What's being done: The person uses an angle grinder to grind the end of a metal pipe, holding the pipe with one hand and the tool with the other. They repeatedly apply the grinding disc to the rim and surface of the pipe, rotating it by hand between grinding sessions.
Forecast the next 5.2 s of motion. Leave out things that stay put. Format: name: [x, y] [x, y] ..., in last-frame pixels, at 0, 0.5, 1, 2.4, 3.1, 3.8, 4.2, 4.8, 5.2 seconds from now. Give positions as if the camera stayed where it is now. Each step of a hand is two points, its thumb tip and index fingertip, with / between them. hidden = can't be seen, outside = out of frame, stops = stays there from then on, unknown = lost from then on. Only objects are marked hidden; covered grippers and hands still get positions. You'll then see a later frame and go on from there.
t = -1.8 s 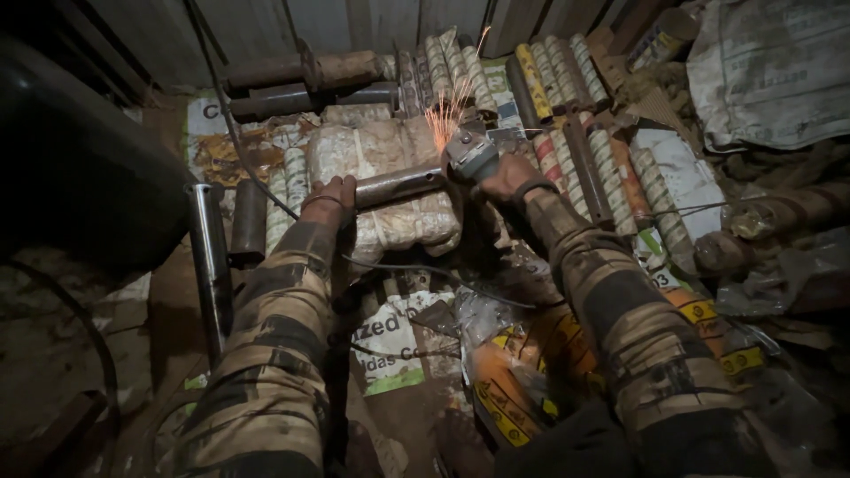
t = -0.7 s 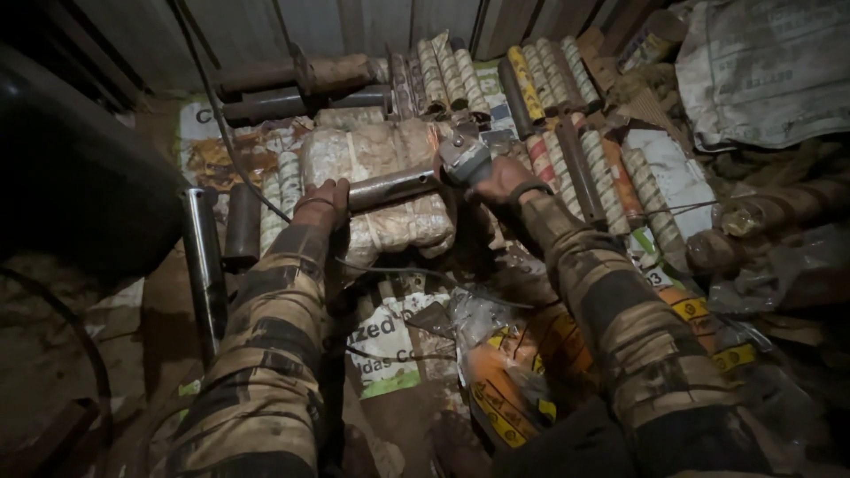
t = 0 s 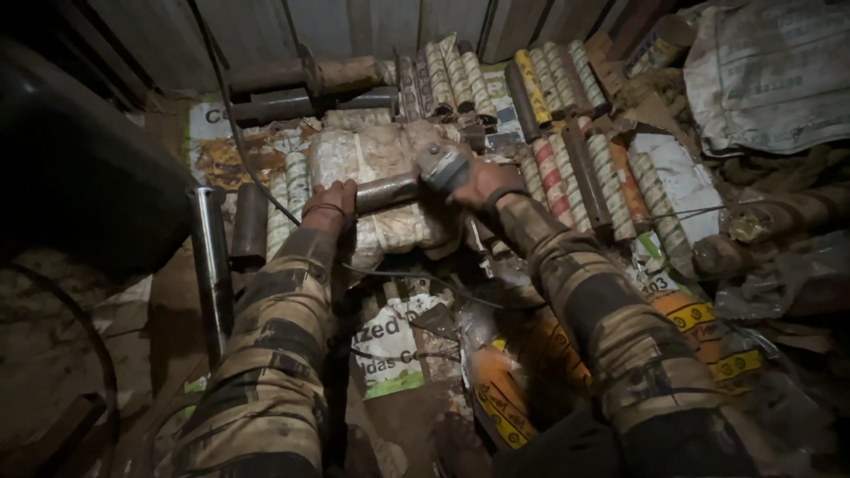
angle grinder: [448, 170] [452, 164] [466, 166] [473, 159] [460, 164] [441, 178] [442, 176] [459, 171] [460, 170]
left hand: [350, 205]/[351, 191] [350, 200]/[351, 190] [354, 201]/[353, 187] [353, 197]/[358, 180] [353, 199]/[362, 179] [350, 200]/[362, 184] [352, 198]/[360, 182] [357, 189]/[356, 185] [350, 199]/[352, 185]
right hand: [461, 197]/[474, 183] [463, 192]/[482, 184] [478, 193]/[492, 183] [481, 189]/[502, 181] [469, 191]/[475, 172] [459, 207]/[476, 157] [457, 207]/[468, 166] [470, 201]/[487, 177] [471, 200]/[471, 158]

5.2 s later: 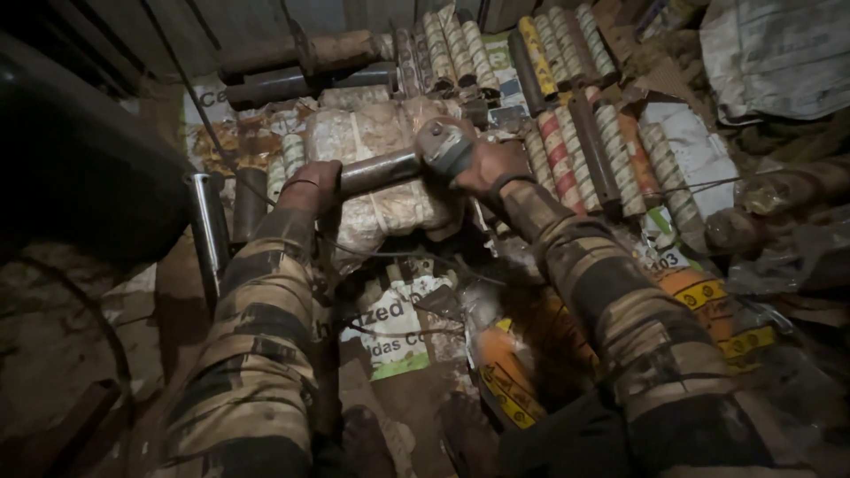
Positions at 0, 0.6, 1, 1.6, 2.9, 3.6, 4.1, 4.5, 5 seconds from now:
angle grinder: [449, 153] [475, 112] [475, 135] [458, 138] [421, 165] [413, 170] [431, 152] [467, 133] [455, 133]
left hand: [337, 187]/[338, 173] [338, 182]/[341, 168] [343, 194]/[328, 172] [340, 185]/[340, 168] [343, 195]/[339, 175] [343, 188]/[341, 175] [340, 187]/[342, 178] [346, 194]/[342, 171] [355, 194]/[347, 172]
right hand: [461, 183]/[459, 140] [480, 146]/[500, 128] [474, 153]/[482, 147] [461, 157]/[482, 144] [438, 187]/[443, 160] [432, 192]/[438, 155] [443, 182]/[449, 155] [471, 162]/[493, 145] [460, 160]/[477, 146]

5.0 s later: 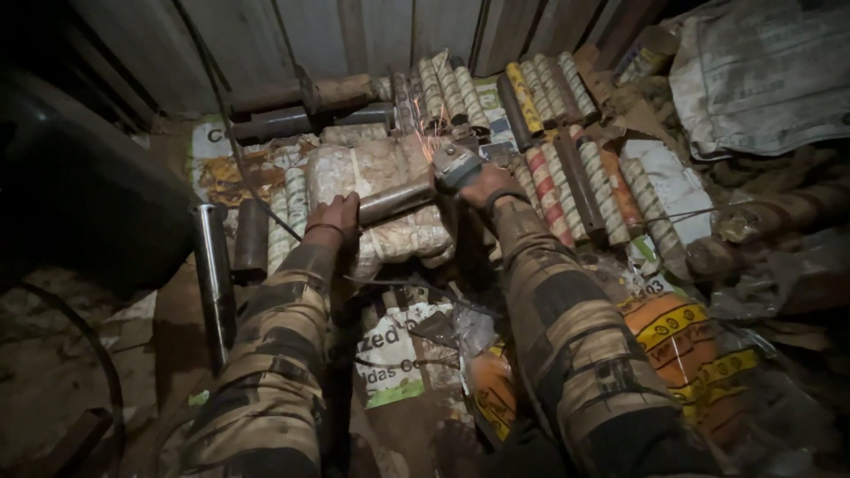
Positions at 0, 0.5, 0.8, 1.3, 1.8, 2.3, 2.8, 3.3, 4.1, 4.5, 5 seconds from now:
angle grinder: [458, 169] [427, 182] [429, 183] [425, 193] [428, 184] [427, 184] [480, 168] [463, 173] [464, 175] [456, 174] [448, 174]
right hand: [463, 194]/[480, 180] [437, 210]/[453, 187] [434, 207]/[440, 187] [444, 215]/[447, 181] [440, 209]/[445, 165] [438, 208]/[436, 168] [481, 195]/[497, 172] [464, 197]/[483, 186] [469, 199]/[486, 188] [464, 202]/[484, 181] [459, 201]/[474, 188]

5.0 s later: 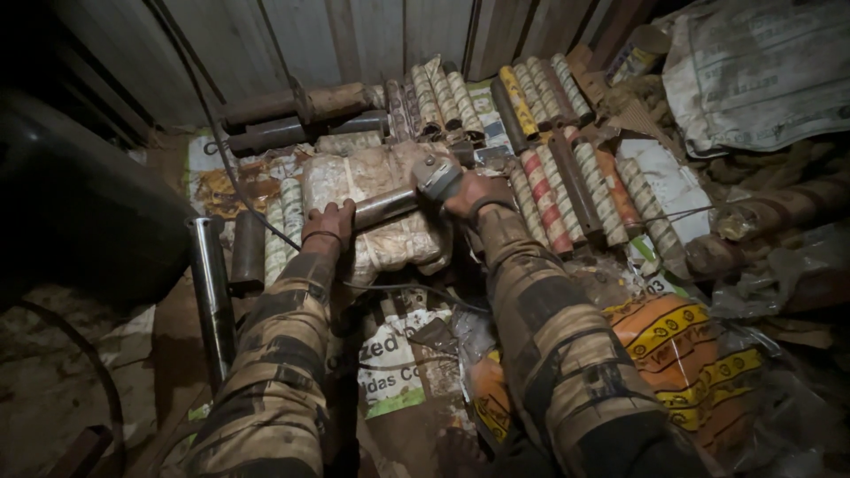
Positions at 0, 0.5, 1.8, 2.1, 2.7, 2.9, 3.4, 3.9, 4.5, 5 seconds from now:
angle grinder: [440, 179] [429, 182] [429, 189] [462, 185] [453, 186] [429, 200] [442, 189] [424, 196] [414, 195] [425, 189]
right hand: [451, 206]/[466, 192] [440, 205]/[438, 162] [450, 215]/[457, 182] [472, 212]/[486, 192] [465, 211]/[475, 198] [451, 221]/[463, 196] [456, 212]/[470, 196] [447, 216]/[452, 192] [434, 214]/[436, 194] [446, 213]/[452, 195]

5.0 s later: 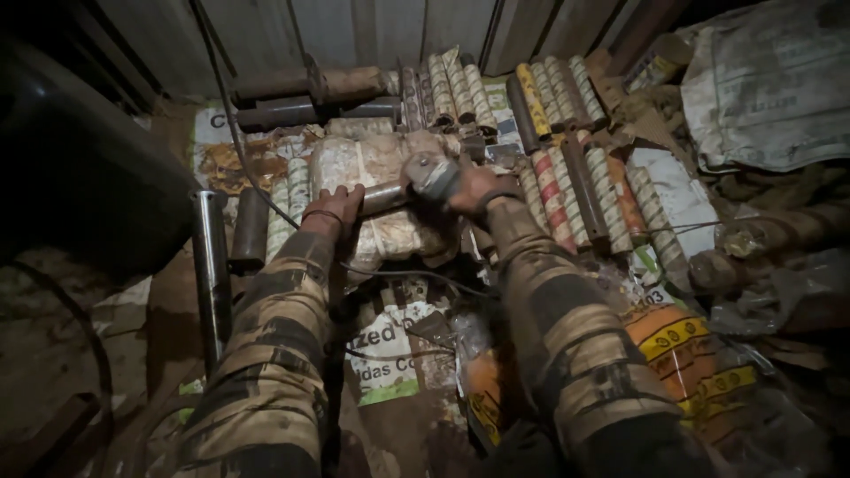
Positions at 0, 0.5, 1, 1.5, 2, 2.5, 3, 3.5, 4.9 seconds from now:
angle grinder: [437, 177] [452, 175] [450, 178] [454, 171] [524, 142] [497, 146] [537, 152] [600, 166] [623, 182]
shiny steel pipe with a cross hole: [380, 198] [382, 197] [382, 199] [382, 197] [388, 188] [390, 189] [388, 188] [357, 193] [357, 193]
left hand: [350, 209]/[360, 191] [352, 210]/[362, 189] [353, 215]/[361, 191] [349, 210]/[358, 190] [355, 211]/[360, 189] [361, 213]/[364, 184] [364, 214]/[362, 182] [435, 178]/[433, 163] [474, 176]/[469, 158]
right hand: [457, 202]/[464, 185] [469, 197]/[477, 177] [465, 203]/[468, 184] [465, 202]/[469, 169] [509, 175]/[535, 157] [489, 177]/[512, 168] [530, 158]/[540, 165] [581, 174]/[593, 183] [605, 183]/[622, 194]

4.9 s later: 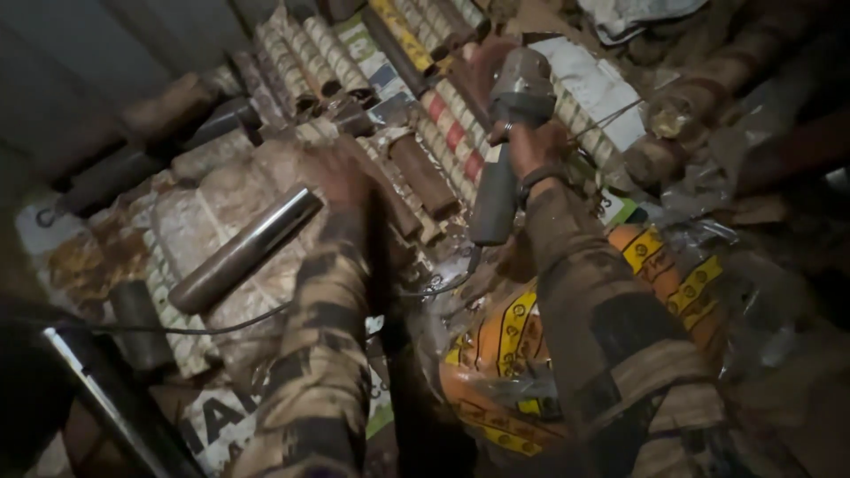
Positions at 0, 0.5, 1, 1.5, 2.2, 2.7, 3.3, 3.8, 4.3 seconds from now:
angle grinder: [514, 126] [542, 123] [518, 102] [519, 102] [516, 105] [463, 125] [300, 177] [316, 196] [291, 206]
left hand: [365, 170]/[349, 152] [356, 167]/[352, 174] [375, 172]/[361, 167] [377, 167]/[349, 148] [367, 204]/[366, 201] [354, 203]/[354, 196] [215, 301]/[198, 283] [204, 319]/[186, 303] [200, 306]/[187, 290]
right hand: [496, 137]/[519, 137] [524, 121]/[539, 112] [504, 110]/[521, 111] [504, 114]/[517, 115] [503, 108]/[519, 115] [447, 138]/[464, 142] [308, 213]/[329, 191] [322, 222]/[345, 197] [310, 232]/[327, 206]

